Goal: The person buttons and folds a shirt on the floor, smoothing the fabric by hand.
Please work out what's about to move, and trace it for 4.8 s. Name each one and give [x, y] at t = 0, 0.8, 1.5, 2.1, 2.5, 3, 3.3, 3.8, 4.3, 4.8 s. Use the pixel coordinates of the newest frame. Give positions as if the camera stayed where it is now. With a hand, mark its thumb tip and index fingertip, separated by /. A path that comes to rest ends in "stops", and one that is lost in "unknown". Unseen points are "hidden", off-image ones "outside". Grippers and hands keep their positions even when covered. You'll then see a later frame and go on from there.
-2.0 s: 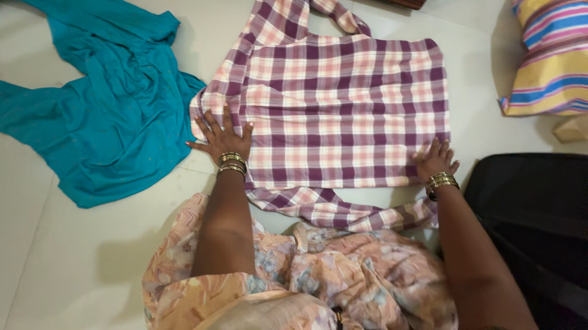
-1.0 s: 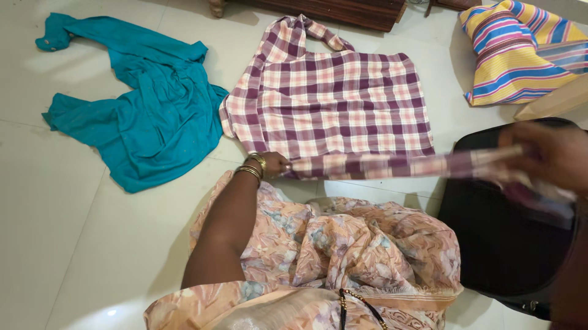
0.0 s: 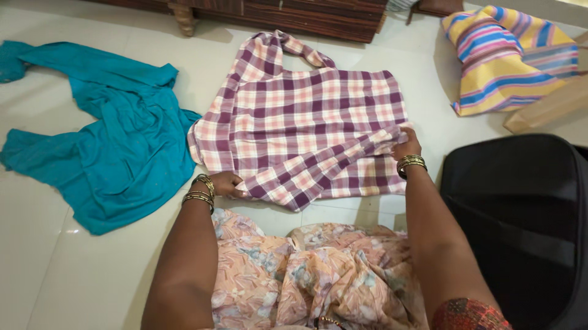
left hand: [244, 196]/[235, 195] [243, 171]/[236, 177] [243, 158]/[243, 160] [242, 169]/[238, 162] [270, 203]/[267, 187] [273, 202]/[266, 188] [274, 203]/[266, 189] [297, 210]/[283, 193] [289, 215]/[288, 201] [288, 222]/[289, 204]
right hand: [396, 148]/[401, 132] [345, 185]/[346, 182] [294, 194]/[300, 188] [294, 213]/[298, 216] [284, 197]/[278, 181] [394, 112]/[405, 105] [402, 102]/[403, 101] [416, 102]/[422, 98] [430, 111]/[436, 106] [433, 131]/[439, 127]

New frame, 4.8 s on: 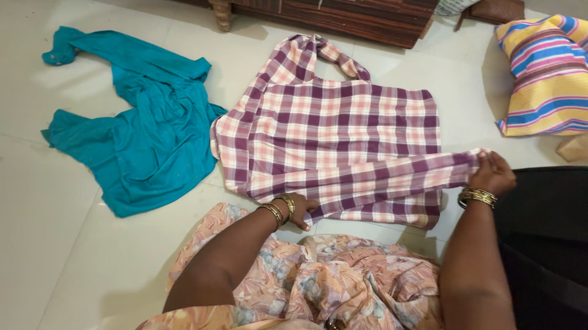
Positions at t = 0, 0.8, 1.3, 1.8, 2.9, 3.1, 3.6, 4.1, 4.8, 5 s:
left hand: [306, 231]/[310, 211] [258, 189]/[250, 186] [245, 168]/[232, 169] [306, 231]/[302, 210] [263, 208]/[259, 194] [259, 209]/[258, 198] [295, 207]/[286, 193] [311, 224]/[314, 221] [300, 241]/[314, 218] [306, 224]/[316, 214]
right hand: [483, 152]/[491, 148] [546, 153]/[553, 155] [463, 165]/[474, 157] [398, 213]/[411, 194] [425, 206]/[439, 186] [429, 201]/[440, 183] [426, 207]/[440, 189] [374, 228]/[367, 216] [411, 233]/[407, 213] [428, 235]/[429, 214]

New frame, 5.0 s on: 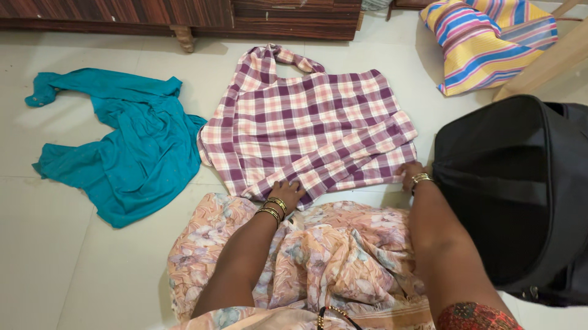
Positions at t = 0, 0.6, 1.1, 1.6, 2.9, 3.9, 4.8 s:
purple, pink and white plaid shirt: [310, 133] [311, 144] [309, 146] [319, 148] [315, 142] [301, 152] [314, 152]
left hand: [294, 200]/[302, 191] [288, 172]/[288, 170] [273, 184]/[269, 181] [265, 196]/[260, 192] [291, 188]/[281, 182] [294, 164]/[282, 185] [297, 161]/[286, 178]
right hand: [403, 192]/[400, 174] [408, 141]/[413, 134] [406, 136]/[408, 136] [417, 134]/[420, 132] [359, 150]/[366, 132] [307, 41]/[312, 28] [381, 146]/[402, 134]

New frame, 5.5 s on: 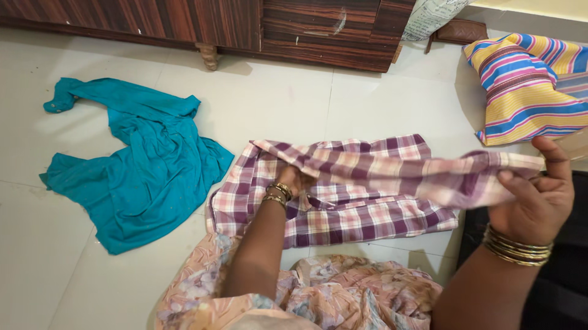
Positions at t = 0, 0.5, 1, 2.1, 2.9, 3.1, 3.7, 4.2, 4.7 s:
left hand: [306, 169]/[310, 167] [267, 146]/[272, 141] [263, 145]/[265, 144] [314, 155]/[302, 139] [309, 166]/[288, 140] [284, 158]/[278, 138] [263, 140]/[264, 137] [253, 142]/[252, 139] [304, 157]/[291, 137]
right hand: [505, 175]/[539, 146] [462, 190]/[464, 164] [445, 184]/[465, 174] [370, 185]/[365, 172] [387, 181]/[399, 163] [388, 182]/[400, 164] [403, 176]/[408, 167] [412, 194]/[433, 174] [357, 182]/[356, 162]

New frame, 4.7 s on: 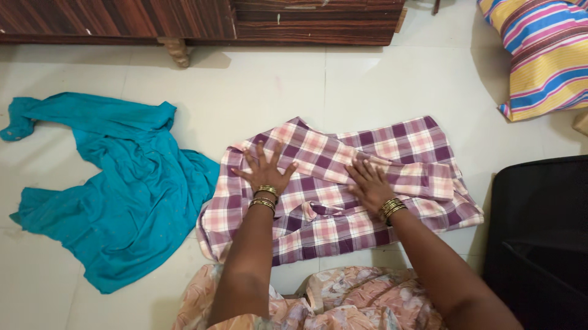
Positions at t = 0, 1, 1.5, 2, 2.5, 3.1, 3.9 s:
purple, pink and white plaid shirt: [337, 192] [344, 200] [346, 198] [349, 197] [349, 198] stops
left hand: [296, 163]/[279, 141] [257, 154]/[248, 140] [252, 178]/[258, 176] [318, 198]/[306, 175] [315, 199]/[301, 172] [250, 161]/[247, 167] [252, 179]/[245, 179]
right hand: [359, 185]/[355, 161] [429, 148]/[419, 125] [461, 177]/[455, 171] [339, 199]/[335, 176] [394, 183]/[410, 161] [395, 187]/[411, 164] [396, 187]/[413, 164]

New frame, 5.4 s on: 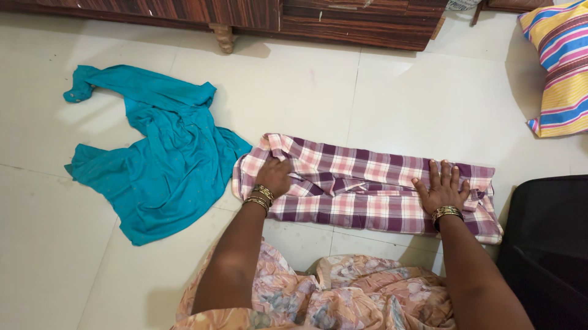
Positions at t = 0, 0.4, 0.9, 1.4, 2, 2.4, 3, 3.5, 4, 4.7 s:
purple, pink and white plaid shirt: [366, 186] [366, 187] [356, 185] [349, 182] [350, 183] [351, 183] [356, 184] stops
left hand: [287, 174]/[290, 169] [322, 170]/[302, 144] [315, 164]/[296, 138] [315, 164]/[295, 139] [315, 163]/[294, 139] [314, 164]/[294, 139] [306, 160]/[294, 143] [326, 170]/[320, 166] [319, 193]/[312, 183] [322, 196]/[316, 169]
right hand: [414, 180]/[433, 161] [418, 180]/[438, 162] [404, 179]/[423, 158] [481, 181]/[497, 172] [479, 183]/[474, 182] [480, 186]/[474, 185] [394, 180]/[402, 160] stops

